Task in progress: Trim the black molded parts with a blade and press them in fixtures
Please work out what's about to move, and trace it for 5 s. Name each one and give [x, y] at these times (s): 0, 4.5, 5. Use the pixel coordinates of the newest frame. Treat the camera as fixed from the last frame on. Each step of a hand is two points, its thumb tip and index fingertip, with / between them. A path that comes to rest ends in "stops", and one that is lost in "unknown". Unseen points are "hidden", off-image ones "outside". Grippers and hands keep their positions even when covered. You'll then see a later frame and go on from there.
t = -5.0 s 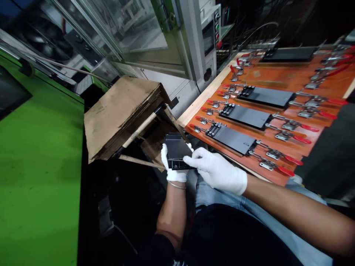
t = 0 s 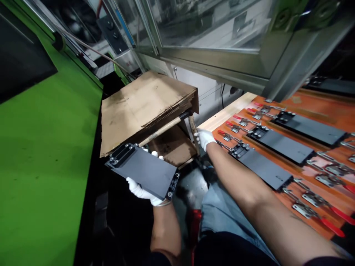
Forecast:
black molded plastic part: [144, 171] [296, 193] [318, 195]
left hand: [124, 179]/[139, 154] [300, 168]/[286, 147] [330, 171]/[286, 141]

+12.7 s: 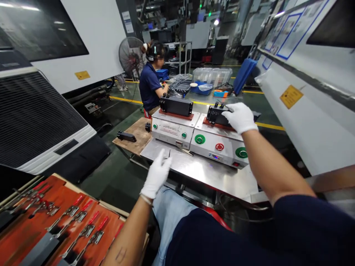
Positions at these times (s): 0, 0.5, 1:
thin metal trimming blade: [227, 108] [249, 151] [198, 154]
left hand: [171, 158]/[164, 150] [207, 152]/[200, 140] [197, 168]/[195, 164]
right hand: [224, 115]/[226, 113] [244, 152]/[244, 156] [205, 156]/[200, 154]

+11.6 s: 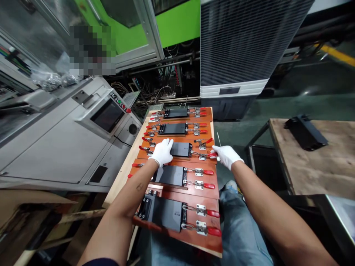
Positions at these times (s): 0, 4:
thin metal trimming blade: [219, 140] outside
right hand: [213, 146]/[210, 152] outside

